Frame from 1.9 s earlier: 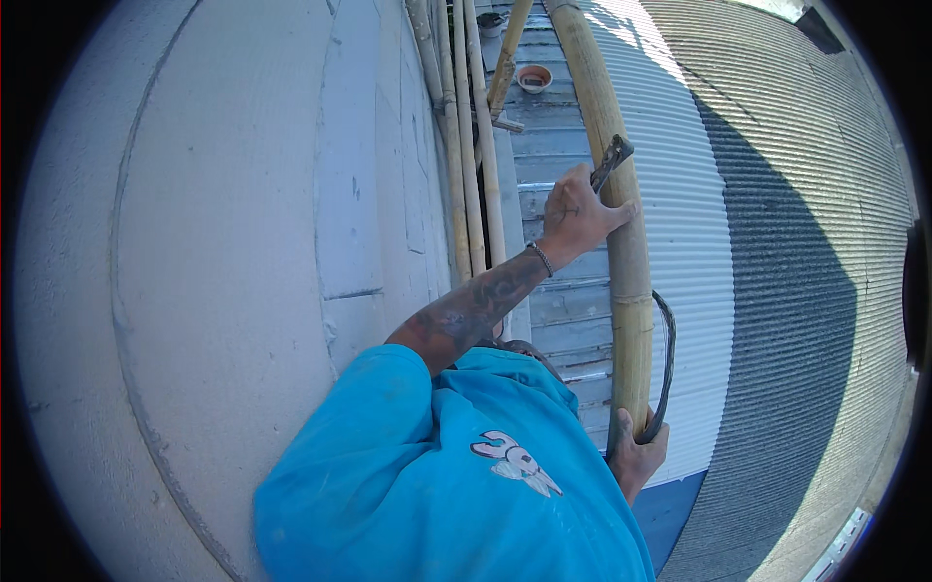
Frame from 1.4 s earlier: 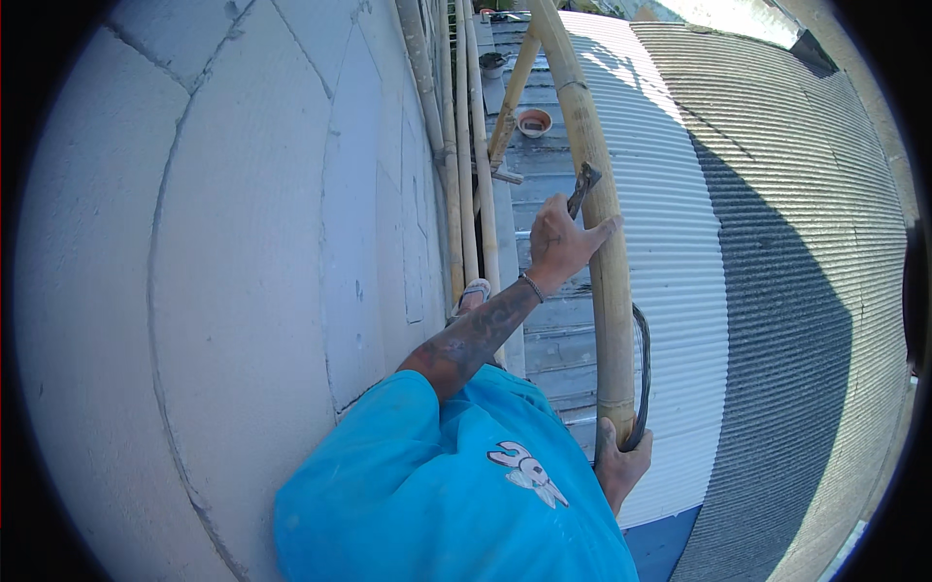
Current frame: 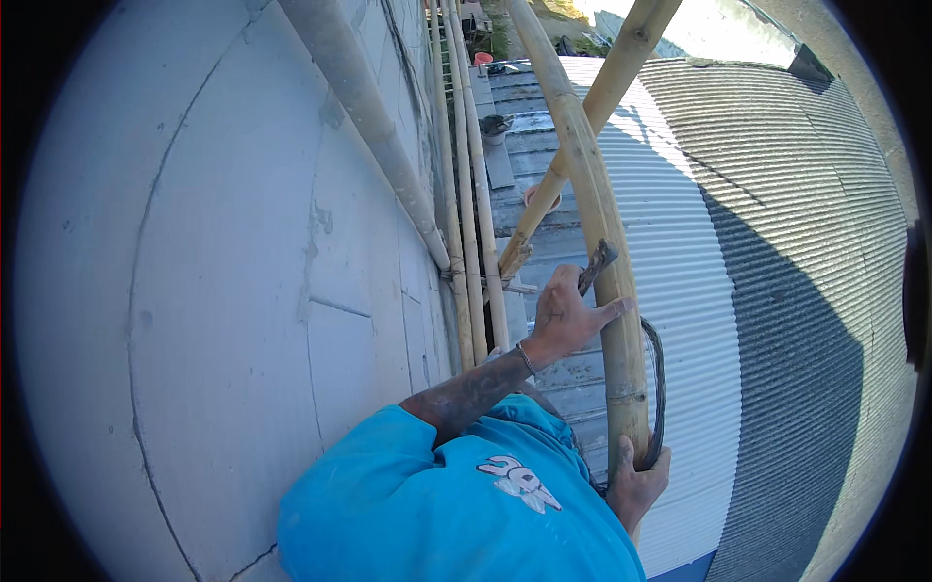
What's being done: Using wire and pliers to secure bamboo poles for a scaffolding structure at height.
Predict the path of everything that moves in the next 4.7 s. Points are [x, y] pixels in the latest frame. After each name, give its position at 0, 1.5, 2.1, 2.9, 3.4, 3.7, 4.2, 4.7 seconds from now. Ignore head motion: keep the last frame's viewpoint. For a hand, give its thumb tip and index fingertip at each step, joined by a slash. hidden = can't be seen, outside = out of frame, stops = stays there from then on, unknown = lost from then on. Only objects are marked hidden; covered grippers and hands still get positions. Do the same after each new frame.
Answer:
metal pincer pliers: [585, 278] [596, 128] [589, 171] [597, 207] [610, 245] [609, 257] [617, 253] [610, 320]
bundle of dark tie wire: [660, 407] [644, 189] [616, 186] [622, 222] [626, 257] [629, 259] [625, 266] [629, 343]
thin length of tie wire: hidden hidden [611, 218] [617, 253] [630, 279] [725, 272] outside outside
left hand: [630, 308]/[587, 292] [616, 143]/[607, 157] [604, 195]/[598, 206] [607, 233]/[595, 240] [617, 269]/[615, 272] [620, 279]/[617, 278] [627, 279]/[623, 280] [632, 351]/[621, 346]
right hand: [622, 440]/[644, 442] [628, 213]/[606, 214] [592, 215]/[587, 219] [598, 248]/[588, 255] [625, 285]/[612, 279] [706, 354]/[689, 322] unknown

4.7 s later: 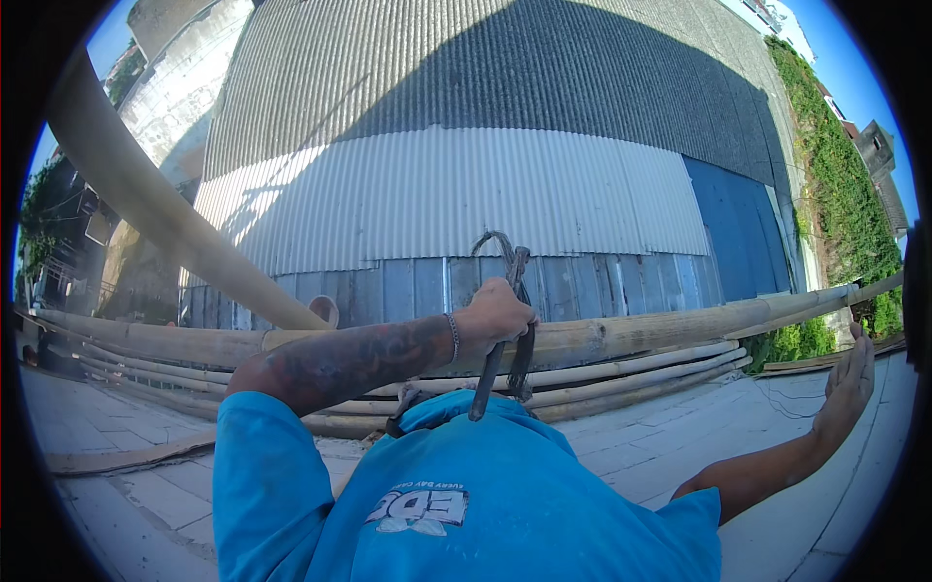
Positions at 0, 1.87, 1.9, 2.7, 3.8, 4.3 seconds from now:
metal pincer pliers: [499, 332] [199, 128] [196, 124] [125, 263] [215, 349] [222, 360]
bundle of dark tie wire: [524, 313] [538, 331] stops
thin length of tie wire: [794, 397] [432, 201] [436, 201] [380, 153] hidden [382, 222]
left hand: [533, 313]/[527, 323] [249, 55]/[287, 61] [248, 55]/[286, 61] [202, 192]/[243, 163] [243, 329]/[239, 330] [251, 349]/[242, 345]
right hand: [864, 345]/[859, 327] [563, 255]/[552, 241] [563, 252]/[554, 238] outside unknown

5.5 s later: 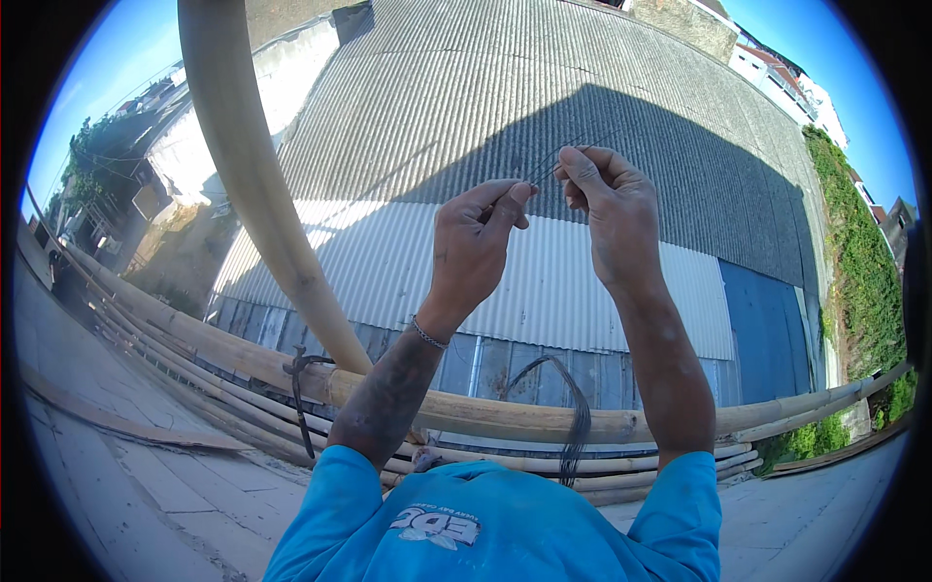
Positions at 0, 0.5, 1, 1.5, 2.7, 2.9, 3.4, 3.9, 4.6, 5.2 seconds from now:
thin length of tie wire: [543, 175] [527, 169] [581, 143] [618, 212] [664, 227] [763, 172] [756, 180] [673, 235] [605, 247] [689, 224]
left hand: [525, 194]/[530, 194] [514, 169]/[522, 176] [566, 152]/[555, 151] [539, 111]/[518, 113] [583, 96]/[558, 114] [610, 113]/[582, 120] [605, 78]/[582, 90] [548, 84]/[530, 95] [529, 110]/[509, 125] [542, 112]/[518, 132]
right hand: [567, 154]/[562, 158] [546, 150]/[538, 156] [613, 151]/[613, 123] [738, 273]/[714, 286] [739, 363]/[734, 365] [831, 363]/[824, 362] [846, 270]/[840, 290] [752, 326]/[751, 345] [742, 321]/[731, 323] [829, 293]/[827, 290]

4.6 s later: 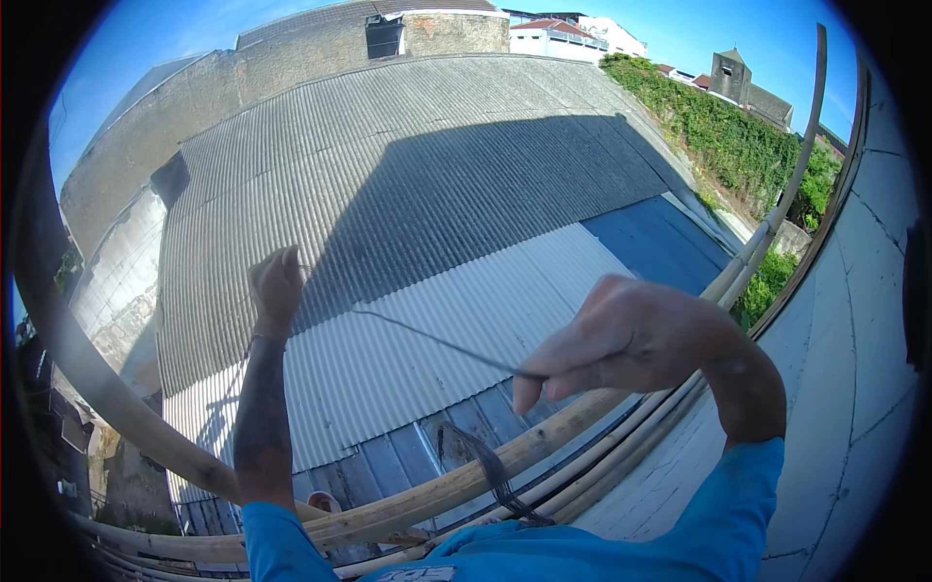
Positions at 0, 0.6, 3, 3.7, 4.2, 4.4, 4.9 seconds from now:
metal pincer pliers: [235, 531] [235, 531] [259, 551] outside [292, 552] [284, 554] [278, 573]
thin length of tie wire: [408, 327] [468, 262] hidden [292, 416] [292, 458] [296, 464] [301, 455]
left hand: [299, 246]/[294, 265] [308, 243]/[302, 267] [290, 554]/[299, 557] outside [294, 529]/[308, 536] [282, 537]/[290, 534] [285, 526]/[281, 520]
right hand: [574, 305]/[570, 310] [655, 214]/[654, 211] unknown

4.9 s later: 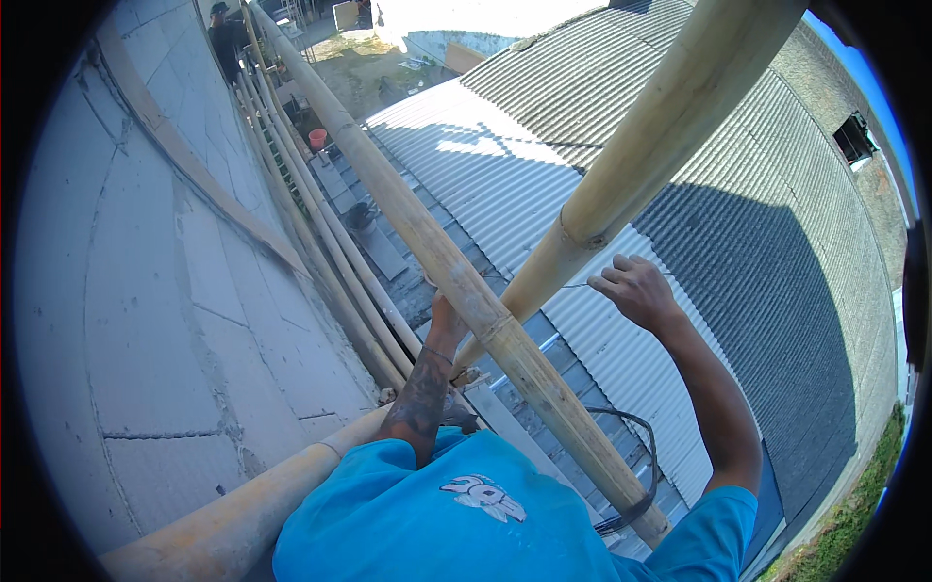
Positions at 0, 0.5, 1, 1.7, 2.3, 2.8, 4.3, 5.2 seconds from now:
metal pincer pliers: [416, 305] [390, 321] [482, 301] [475, 306] [446, 318] [466, 304] [457, 320] [425, 339]
thin length of tie wire: [571, 285] [550, 299] [630, 368] [507, 310] [501, 316] [504, 305] [496, 318] [487, 313]
left hand: [460, 277]/[463, 269] [437, 317]/[444, 315] [490, 315]/[486, 308] [492, 316]/[490, 311] [485, 326]/[477, 312] [486, 311]/[480, 314] [488, 326]/[476, 323] [450, 326]/[449, 340]
right hand: [605, 287]/[597, 283] [575, 312]/[576, 315] [535, 321]/[545, 308] [529, 306]/[520, 313] [530, 302]/[524, 313] [581, 364]/[566, 359] [517, 303]/[512, 311] [521, 297]/[517, 306]

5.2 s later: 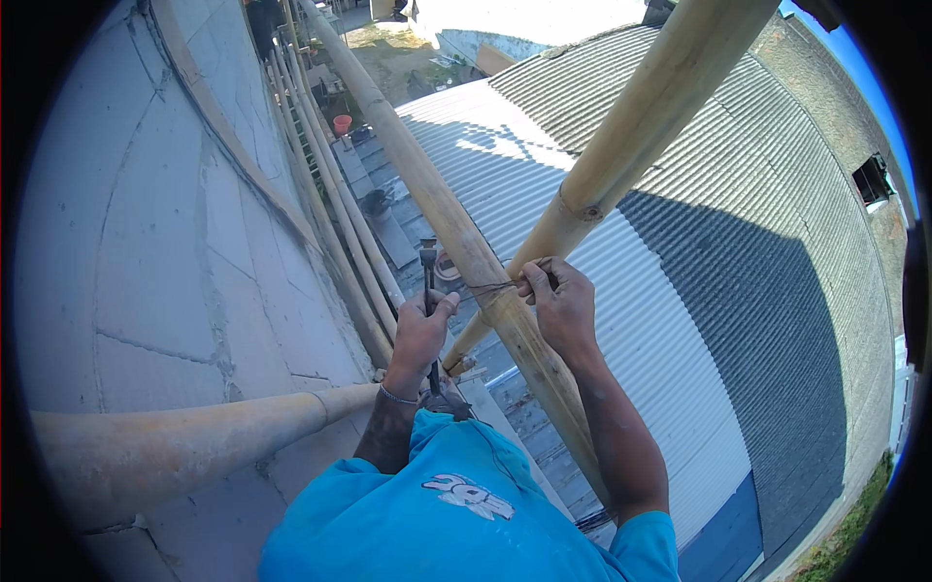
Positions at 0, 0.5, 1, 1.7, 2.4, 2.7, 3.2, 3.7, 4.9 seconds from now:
metal pincer pliers: [430, 306] [442, 316] [433, 286] [505, 284] [468, 299] [463, 311] [418, 290] [415, 309] [425, 342]
thin length of tie wire: [492, 287] [500, 293] [504, 289] [525, 286] [481, 270] [458, 261] [498, 293] stops
left hand: [456, 296]/[453, 311] [471, 296]/[459, 311] [469, 275]/[451, 285] [509, 292]/[495, 299] [487, 309]/[480, 315] [480, 318]/[471, 328] [446, 289]/[443, 302] [433, 288]/[438, 305] [424, 285]/[431, 297]
right hand: [527, 273]/[522, 283] [555, 255]/[541, 278] [567, 268]/[556, 292] [450, 342]/[449, 334] [477, 278]/[484, 270] [482, 272]/[490, 269] [508, 344]/[511, 341] [483, 409]/[504, 390] [632, 464]/[621, 434]

